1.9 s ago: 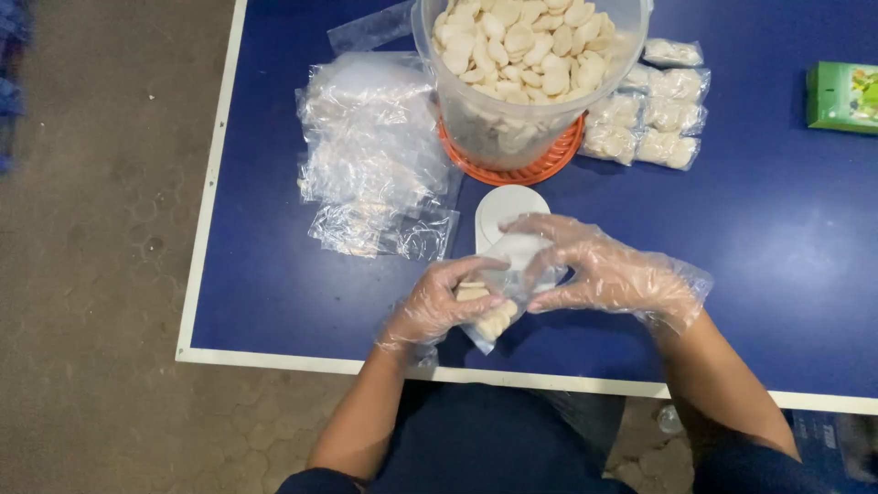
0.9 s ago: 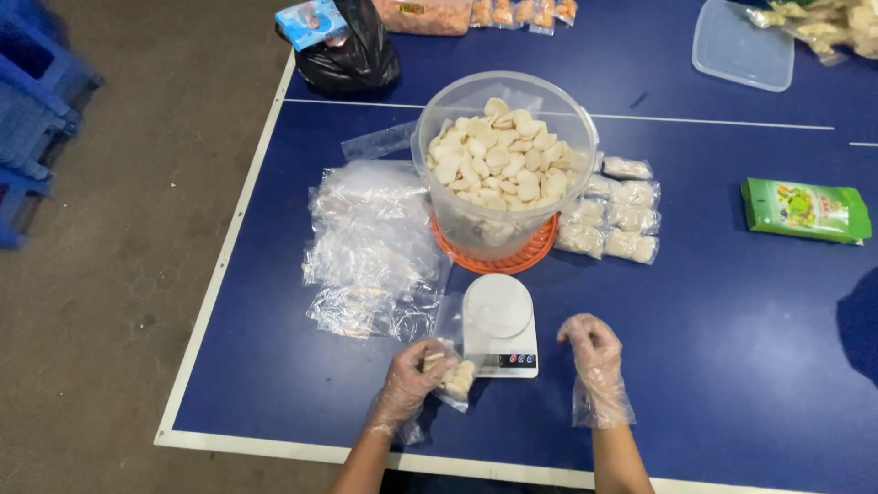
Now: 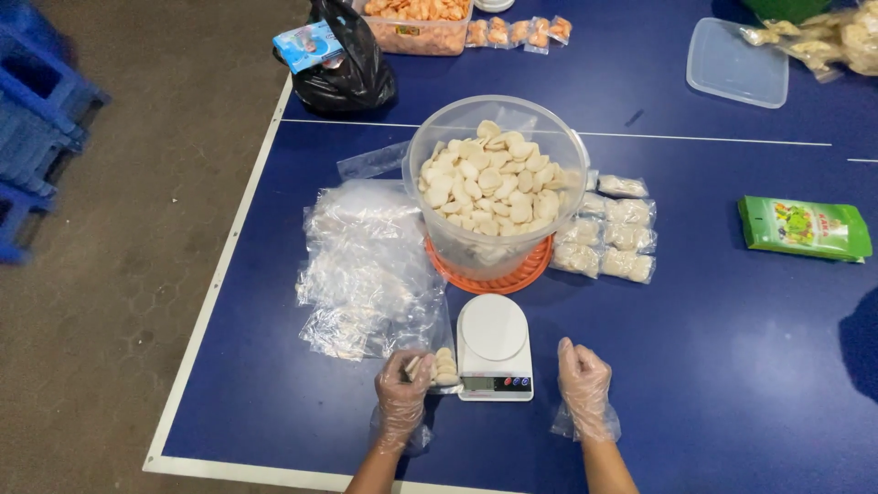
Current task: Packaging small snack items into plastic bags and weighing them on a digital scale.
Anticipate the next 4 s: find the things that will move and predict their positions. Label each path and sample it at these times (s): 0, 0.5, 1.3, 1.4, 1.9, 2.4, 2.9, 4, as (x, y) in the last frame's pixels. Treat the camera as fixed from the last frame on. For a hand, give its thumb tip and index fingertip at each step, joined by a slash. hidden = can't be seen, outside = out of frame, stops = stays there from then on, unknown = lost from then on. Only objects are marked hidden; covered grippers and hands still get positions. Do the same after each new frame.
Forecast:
clear plastic bag of pale crackers: (440, 366) (439, 373) (488, 357) (494, 352) (499, 362) (506, 369) (496, 353) (503, 350)
left hand: (429, 357)/(425, 358) (429, 362)/(425, 369) (483, 341)/(493, 345) (497, 346)/(493, 342) (504, 348)/(502, 332) (490, 358)/(496, 356) (479, 339)/(486, 339) (500, 360)/(493, 325)
right hand: (565, 343)/(584, 376) (566, 347)/(573, 374) (486, 351)/(492, 342) (497, 336)/(496, 331) (498, 349)/(503, 333) (530, 366)/(520, 356) (506, 381)/(504, 339) (515, 348)/(520, 324)

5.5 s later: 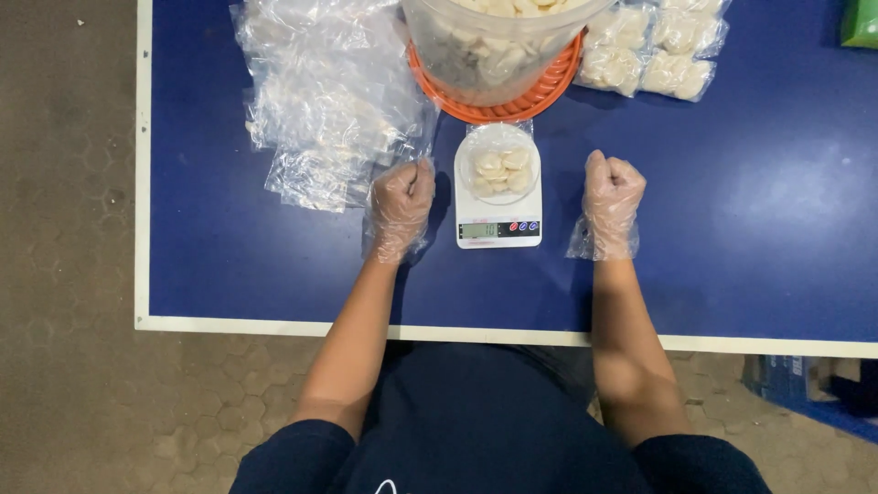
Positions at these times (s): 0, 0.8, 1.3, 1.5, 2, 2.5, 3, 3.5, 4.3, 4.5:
clear plastic bag of pale crackers: (498, 167) (498, 167) (498, 167) (498, 167) (503, 161) (508, 168) (515, 175) (521, 196) (493, 197) (485, 194)
left hand: (422, 161)/(417, 200) (426, 162)/(416, 201) (448, 131)/(445, 138) (468, 128)/(462, 130) (487, 134)/(479, 128) (506, 142)/(501, 131) (518, 157)/(517, 147) (518, 186)/(515, 148) (504, 202)/(492, 165) (498, 195)/(481, 168)
right hand: (595, 151)/(602, 194) (593, 163)/(600, 207) (594, 160)/(600, 205) (593, 159)/(599, 203) (591, 162)/(597, 204) (590, 163)/(597, 204) (575, 166)/(578, 179) (495, 211)/(503, 185) (483, 224)/(492, 180) (486, 203)/(497, 189)

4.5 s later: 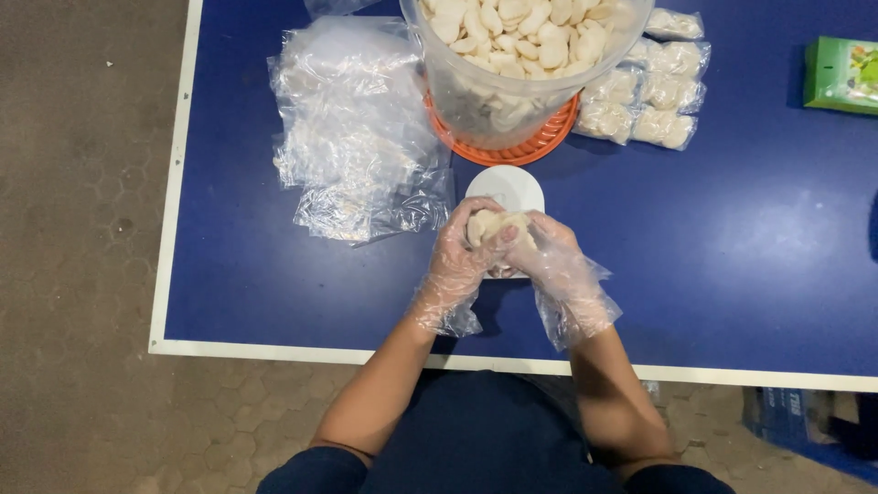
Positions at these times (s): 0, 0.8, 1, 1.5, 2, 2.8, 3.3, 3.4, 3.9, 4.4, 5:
clear plastic bag of pale crackers: (499, 231) (453, 236) (435, 235) (457, 228) (531, 266) (503, 276) (508, 282) (506, 273) (515, 215) (514, 205) (514, 205)
single pale cracker: hidden (549, 212) (560, 146) hidden hidden hidden hidden hidden hidden hidden hidden
left hand: (514, 231)/(497, 207) (452, 219)/(440, 214) (426, 213)/(422, 216) (428, 214)/(427, 205) (534, 263)/(527, 250) (506, 259)/(506, 236) (506, 272)/(501, 262) (513, 294)/(505, 256) (502, 204)/(495, 189) (435, 191)/(437, 201) (443, 209)/(436, 236)
right hand: (501, 238)/(510, 226) (524, 224)/(526, 207) (537, 158)/(537, 132) (553, 193)/(598, 128) (527, 263)/(534, 257) (512, 283)/(511, 277) (499, 302)/(506, 274) (506, 285)/(514, 268) (537, 200)/(539, 192) (586, 192)/(576, 210) (571, 207)/(577, 245)

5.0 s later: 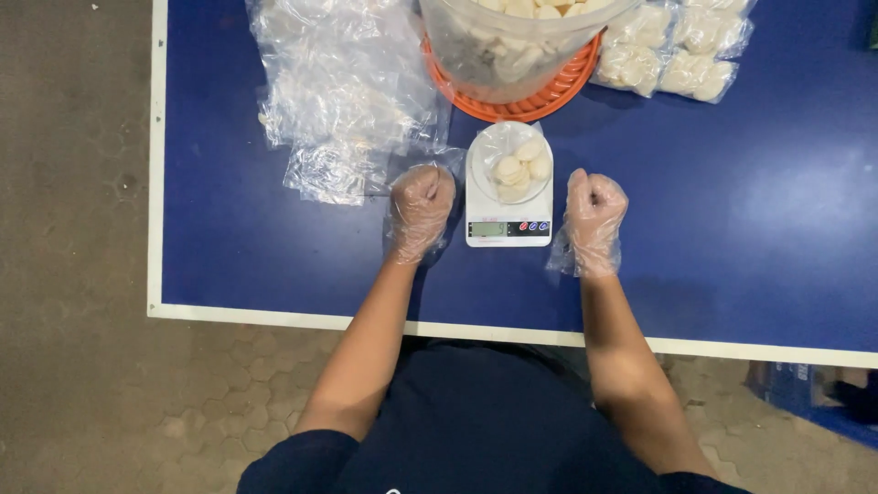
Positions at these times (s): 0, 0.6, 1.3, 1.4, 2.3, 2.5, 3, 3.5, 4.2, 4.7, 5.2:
clear plastic bag of pale crackers: (516, 165) (516, 165) (516, 165) (516, 165) (525, 170) (529, 172) (533, 190) (552, 204) (526, 214) (515, 238) (351, 355)
left hand: (438, 170)/(430, 201) (438, 169)/(428, 198) (446, 150)/(444, 163) (445, 148)/(443, 157) (498, 144)/(487, 131) (505, 148)/(500, 134) (527, 168)/(513, 143) (510, 180)/(500, 159) (537, 240)/(534, 167) (513, 232)/(503, 219) (330, 365)/(334, 354)
right hand: (581, 168)/(585, 211) (584, 165)/(586, 205) (581, 165)/(576, 193) (581, 167)/(578, 195) (576, 167)/(573, 192) (576, 167)/(572, 194) (547, 177)/(574, 155) (538, 211)/(594, 182) (570, 193)/(578, 188) (507, 239)/(514, 233) (599, 371)/(594, 356)

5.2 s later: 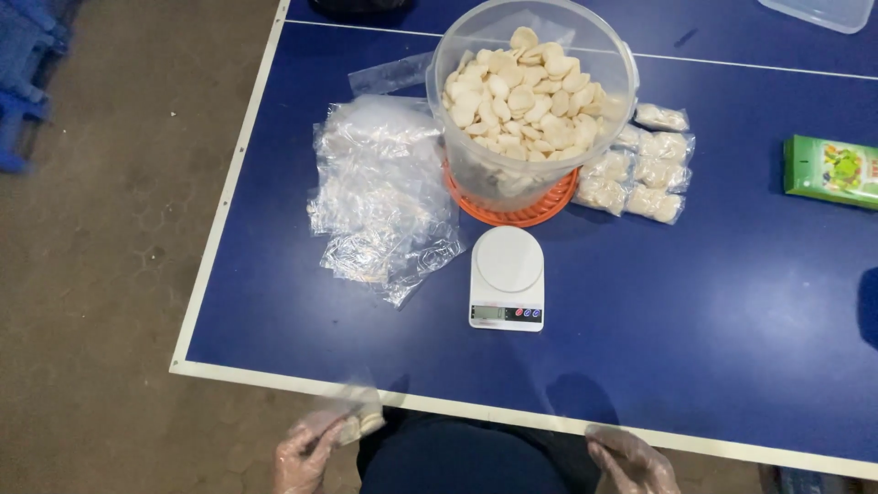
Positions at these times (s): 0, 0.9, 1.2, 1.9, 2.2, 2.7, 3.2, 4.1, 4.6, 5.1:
clear plastic bag of pale crackers: (357, 421) (389, 343) (396, 387) (528, 278) (526, 279) (525, 300) (522, 314) (522, 297) (518, 294) (504, 304)
left hand: (337, 428)/(342, 417) (372, 341)/(379, 332) (375, 382)/(373, 372) (525, 266)/(529, 258) (529, 269)/(527, 258) (528, 293)/(518, 286) (513, 306)/(517, 292) (524, 311)/(510, 277) (525, 316)/(513, 280) (512, 293)/(508, 281)
right hand: (593, 449)/(587, 435) (615, 399)/(587, 388) (596, 432)/(582, 424) (541, 268)/(538, 262) (541, 269)/(534, 260) (505, 301)/(516, 301) (548, 324)/(529, 295) (530, 303)/(517, 278) (501, 299)/(516, 279) (511, 318)/(511, 286)

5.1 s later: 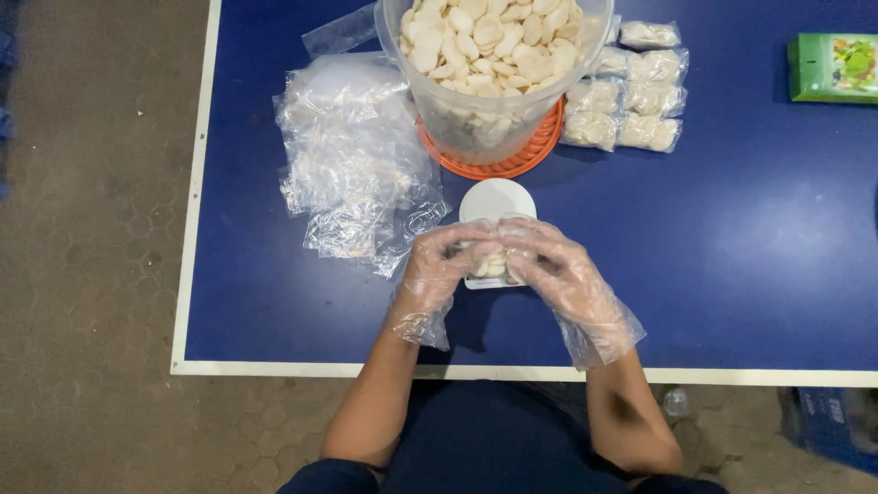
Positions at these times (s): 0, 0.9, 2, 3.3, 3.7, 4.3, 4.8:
clear plastic bag of pale crackers: (495, 261) (551, 280) (644, 162) stops
empty clear plastic bag: (409, 232) (409, 232) (409, 232) (409, 232) (409, 232) (386, 225) (444, 242)
left hand: (502, 248)/(497, 236) (564, 292)/(552, 262) (380, 257)/(371, 249) (370, 234)/(365, 233) (377, 235)/(370, 236) (369, 230)/(361, 218) (416, 227)/(415, 217)
right hand: (504, 274)/(501, 240) (535, 295)/(556, 240) (649, 161)/(670, 160) (689, 166)/(702, 158) (689, 188)/(705, 179) (632, 214)/(628, 208) (452, 244)/(455, 201)

